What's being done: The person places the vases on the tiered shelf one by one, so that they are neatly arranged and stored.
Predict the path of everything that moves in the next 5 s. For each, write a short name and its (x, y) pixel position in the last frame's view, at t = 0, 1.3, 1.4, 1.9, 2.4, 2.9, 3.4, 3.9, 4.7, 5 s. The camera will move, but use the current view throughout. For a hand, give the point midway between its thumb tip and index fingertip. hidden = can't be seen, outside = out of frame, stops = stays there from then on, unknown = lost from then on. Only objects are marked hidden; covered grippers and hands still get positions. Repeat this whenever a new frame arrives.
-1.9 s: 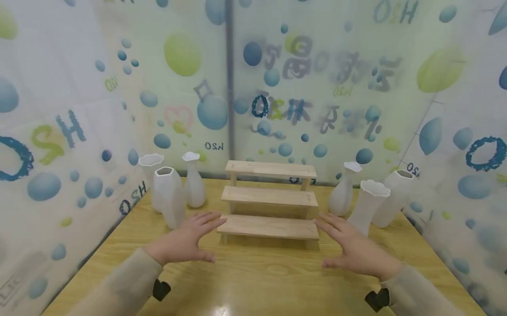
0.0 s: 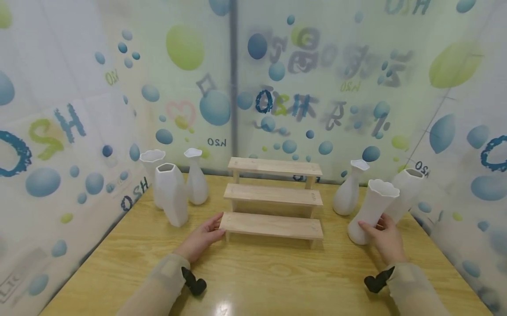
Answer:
white vase with wide scalloped rim: (372, 211) (368, 210) (366, 209) (362, 207) (356, 204) (347, 200) (334, 198) (320, 197) (304, 197) (300, 196)
right hand: (364, 216) (360, 215) (359, 215) (354, 212) (349, 208) (339, 205) (326, 204) (313, 204) (296, 202) (293, 201)

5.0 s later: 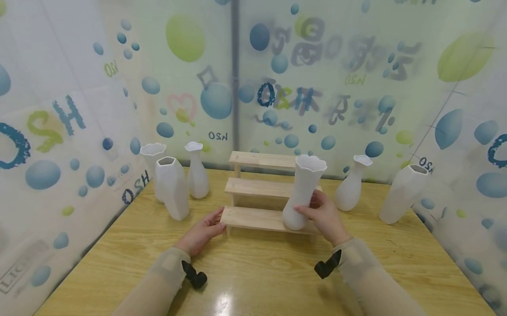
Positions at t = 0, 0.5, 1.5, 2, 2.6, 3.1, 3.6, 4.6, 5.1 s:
white vase with wide scalloped rim: (302, 192) (296, 192) (290, 193) stops
left hand: (221, 215) (221, 215) (221, 215) (221, 215) (221, 216) (221, 216) (221, 216) (172, 195) (167, 190)
right hand: (295, 197) (289, 196) (283, 198) (282, 198) (291, 202) (312, 214) (314, 221) stops

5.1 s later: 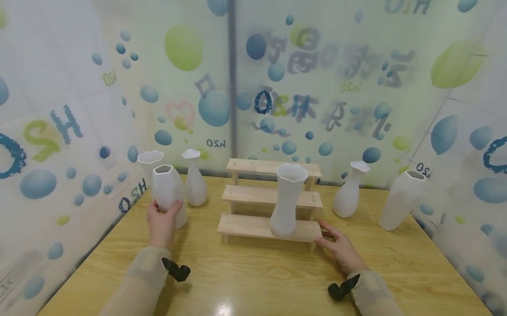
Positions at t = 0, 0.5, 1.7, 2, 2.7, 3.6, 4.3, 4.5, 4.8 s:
white faceted vase: (169, 195) (170, 196) (177, 194) (183, 192) (204, 193) (234, 194) (249, 194) (251, 194) (254, 194)
left hand: (164, 197) (168, 198) (175, 196) (180, 196) (203, 199) (232, 199) (246, 198) (249, 198) (251, 198)

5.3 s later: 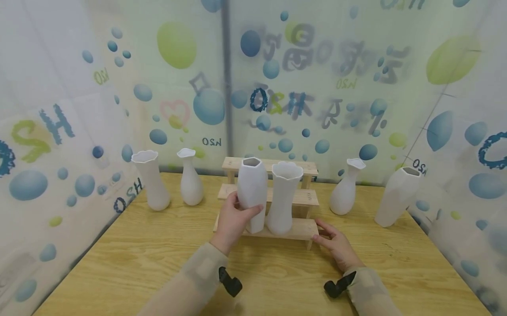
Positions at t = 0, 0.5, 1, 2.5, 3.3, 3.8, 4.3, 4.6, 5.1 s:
left hand: (250, 198) (252, 199) (253, 200) (140, 183) (148, 181) (147, 183) (147, 183) (151, 184) (160, 184)

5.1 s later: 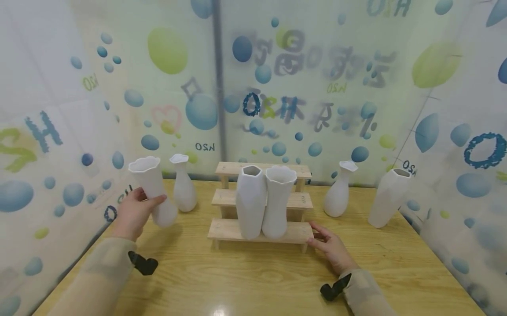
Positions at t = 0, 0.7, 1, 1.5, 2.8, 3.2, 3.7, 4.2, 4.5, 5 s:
white vase with wide scalloped rim: (154, 190) (175, 186) (182, 184) (195, 181) (223, 169) (228, 168) (232, 167) (237, 166) stops
left hand: (152, 190) (173, 185) (182, 184) (195, 180) (223, 170) (229, 168) (231, 166) (233, 166) stops

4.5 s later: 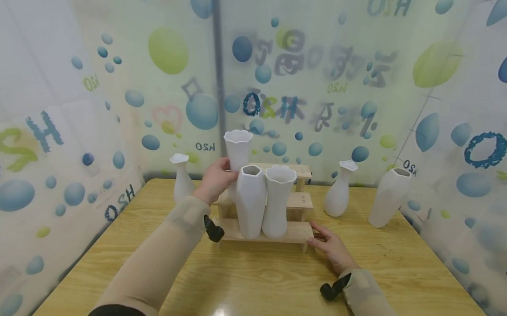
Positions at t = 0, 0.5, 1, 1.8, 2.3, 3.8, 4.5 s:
left hand: (234, 166) (236, 165) (235, 164) (211, 184) (207, 213) (211, 226) (211, 226)
right hand: (305, 230) (305, 230) (305, 230) (305, 230) (305, 230) (330, 219) (390, 204)

